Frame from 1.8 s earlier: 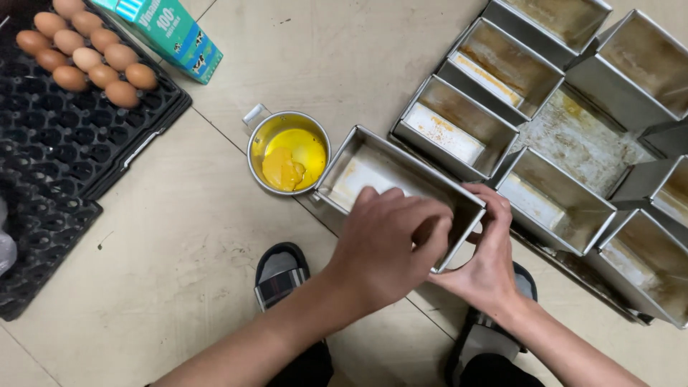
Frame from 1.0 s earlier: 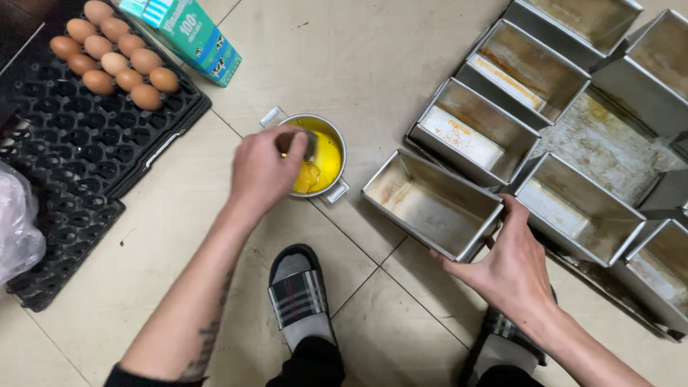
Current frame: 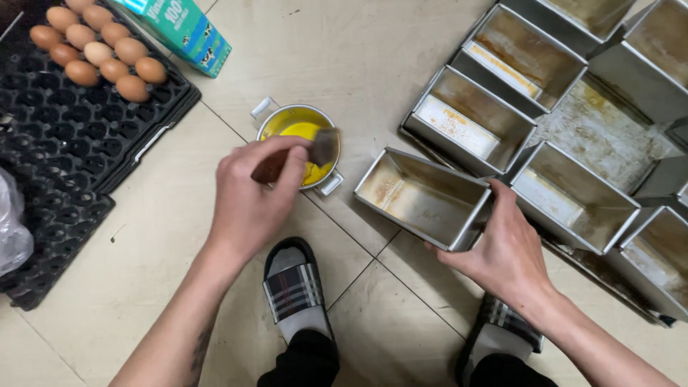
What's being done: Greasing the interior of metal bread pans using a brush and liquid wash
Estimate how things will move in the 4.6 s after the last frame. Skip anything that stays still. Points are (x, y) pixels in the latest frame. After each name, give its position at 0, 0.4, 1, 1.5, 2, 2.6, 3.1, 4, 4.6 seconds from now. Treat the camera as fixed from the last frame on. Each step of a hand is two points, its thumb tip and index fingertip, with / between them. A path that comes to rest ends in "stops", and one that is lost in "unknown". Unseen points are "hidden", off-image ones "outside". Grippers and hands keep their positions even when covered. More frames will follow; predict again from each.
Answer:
metal bread pan: (423, 200) (414, 214) (410, 227) (417, 224) (415, 219) (408, 216) (413, 218) (412, 207) (410, 205)
wooden-handled pastry brush: (303, 154) (368, 195) (395, 214) (376, 197) (395, 216) (397, 215) (390, 220) (369, 216) (383, 219)
left hand: (303, 154)/(314, 145) (378, 186)/(379, 196) (389, 232)/(391, 230) (362, 227)/(368, 217) (397, 216)/(393, 220) (399, 220)/(386, 227) (391, 221)/(386, 219) (376, 219)/(370, 224) (383, 223)/(371, 226)
right hand: (440, 249)/(493, 181) (425, 272)/(481, 177) (424, 285)/(458, 180) (446, 280)/(478, 178) (434, 284)/(470, 172) (428, 286)/(455, 172) (446, 278)/(455, 170) (450, 270)/(455, 163) (452, 275)/(445, 166)

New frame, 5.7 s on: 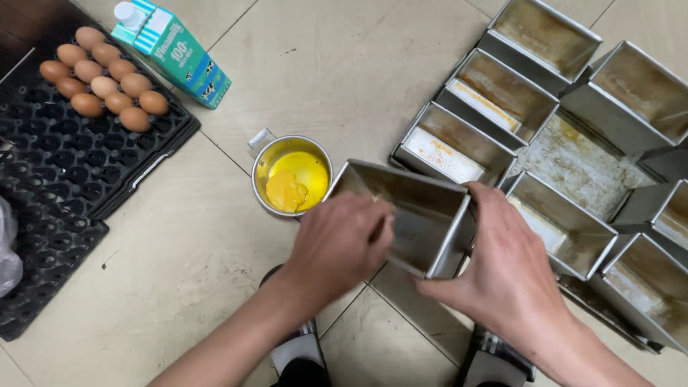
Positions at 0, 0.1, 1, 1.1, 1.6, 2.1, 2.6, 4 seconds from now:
metal bread pan: (402, 219) (411, 216) (542, 114) (512, 116) (522, 126) (471, 148) (467, 145) (475, 145)
wooden-handled pastry brush: (377, 224) (357, 203) (550, 231) (535, 207) (578, 266) (502, 207) (481, 217) (505, 212)
left hand: (387, 221)/(383, 218) (365, 192)/(368, 183) (523, 292)/(564, 249) (541, 257)/(553, 214) (563, 350)/(590, 307) (503, 248)/(502, 241) (492, 208)/(497, 206) (475, 257)/(497, 238)
right hand: (426, 284)/(469, 185) (432, 280)/(480, 189) (472, 201)/(612, 196) (531, 200)/(592, 201) (529, 216)/(598, 193) (503, 213)/(579, 213) (464, 216)/(570, 213) (504, 219)/(571, 213)

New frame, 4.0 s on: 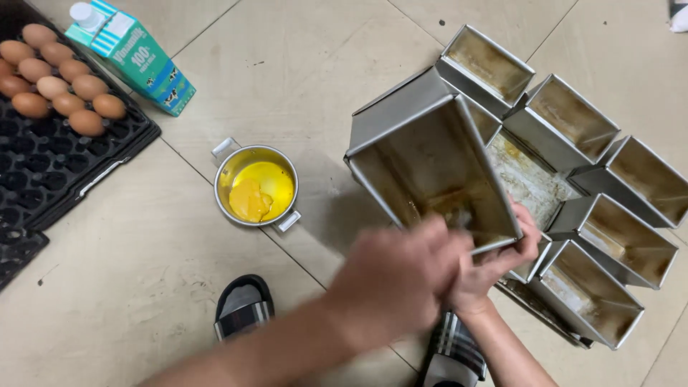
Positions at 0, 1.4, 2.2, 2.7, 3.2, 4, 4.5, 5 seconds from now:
metal bread pan: (432, 163) (429, 168) (424, 183) (406, 199) (417, 164) (356, 200) (366, 200) (354, 195)
wooden-handled pastry brush: (457, 224) (457, 252) (232, 187) (261, 181) (240, 192) (367, 232) (389, 264) (384, 231)
left hand: (432, 265)/(451, 248) (455, 328)/(480, 269) (229, 182)/(232, 179) (262, 175)/(264, 176) (235, 203)/(240, 192) (361, 267)/(374, 254) (370, 321)/(371, 318) (376, 263)/(379, 251)
right hand: (459, 231)/(514, 224) (432, 223)/(515, 222) (413, 246)/(491, 208) (410, 261)/(475, 209) (425, 232)/(501, 161) (388, 261)/(415, 193) (398, 251)/(431, 188) (388, 259)/(423, 195)

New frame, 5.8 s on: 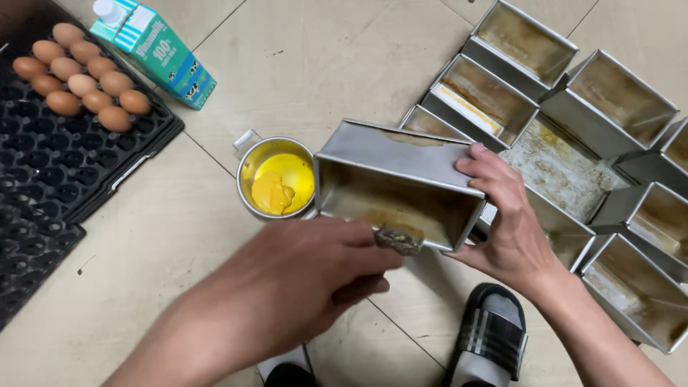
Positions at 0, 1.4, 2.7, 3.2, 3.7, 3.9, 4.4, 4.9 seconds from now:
metal bread pan: (400, 185) (402, 189) (401, 194) (416, 191) (414, 194) (394, 207) (387, 207) (379, 268)
wooden-handled pastry brush: (391, 245) (357, 201) (350, 213) (374, 205) (384, 238) (391, 220) (421, 271) (285, 176)
left hand: (375, 285)/(395, 266) (357, 235)/(358, 224) (347, 249)/(353, 235) (361, 243)/(380, 217) (372, 287)/(389, 265) (382, 252)/(402, 231) (383, 341)/(386, 345) (283, 176)/(288, 170)
right hand: (431, 240)/(470, 179) (439, 238)/(468, 192) (435, 242)/(463, 187) (444, 248)/(493, 179) (451, 241)/(480, 182) (427, 268)/(470, 187) (427, 264)/(461, 194) (419, 296)/(434, 234)

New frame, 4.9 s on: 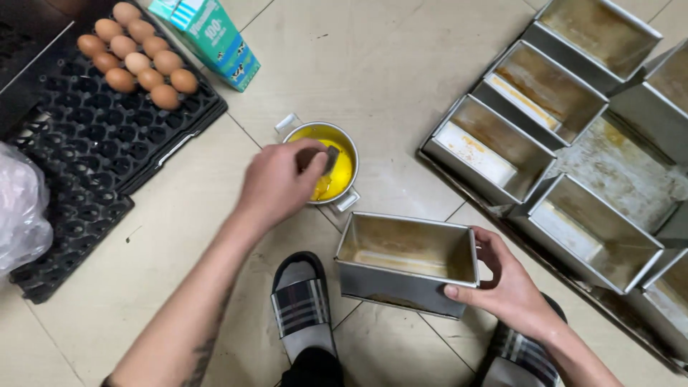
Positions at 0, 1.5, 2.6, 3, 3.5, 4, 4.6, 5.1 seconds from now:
metal bread pan: (406, 261) (397, 296) (404, 301) (417, 301) (415, 304) (438, 296) (449, 283) (430, 300)
wooden-handled pastry brush: (320, 160) (416, 251) (414, 205) (423, 237) (422, 234) (425, 279) (419, 254) (444, 210)
left hand: (319, 160)/(324, 154) (432, 261)/(432, 264) (443, 206)/(433, 221) (451, 243)/(440, 265) (441, 241)/(428, 256) (446, 286)/(438, 293) (437, 263)/(431, 278) (472, 214)/(456, 234)
right hand: (447, 293)/(467, 232) (451, 316)/(451, 246) (468, 323)/(462, 249) (478, 321)/(467, 243) (478, 330)/(469, 244) (496, 317)/(481, 239) (509, 313)/(495, 232) (498, 319)/(481, 236)

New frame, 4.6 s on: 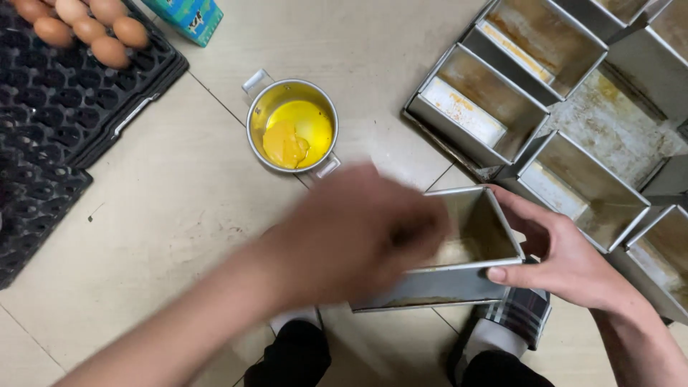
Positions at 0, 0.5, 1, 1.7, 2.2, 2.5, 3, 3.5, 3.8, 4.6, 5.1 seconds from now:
metal bread pan: (435, 249) (415, 268) (419, 262) (445, 258) (464, 258) (472, 253) (459, 264) (460, 252) (458, 250) (473, 262) (464, 265)
wooden-handled pastry brush: (409, 230) (438, 178) (460, 253) (425, 263) (380, 207) (380, 211) (415, 269) (403, 250) (393, 243) (360, 199) (421, 263)
left hand: (430, 239)/(422, 256) (473, 183)/(452, 206) (481, 263)/(464, 268) (448, 272)/(437, 274) (424, 197)/(413, 206) (420, 203)/(392, 221) (428, 281)/(413, 288) (414, 260)/(408, 258) (401, 254)/(396, 250) (402, 206)/(399, 224) (437, 275)/(420, 288)
right hand: (497, 279)/(484, 194) (486, 286)/(469, 199) (494, 284)/(472, 201) (514, 290)/(499, 197) (539, 288)/(519, 197) (548, 285)/(537, 188) (528, 304)/(510, 188) (521, 298)/(512, 184) (524, 293)/(513, 180) (550, 287)/(527, 191) (534, 284)/(509, 199)

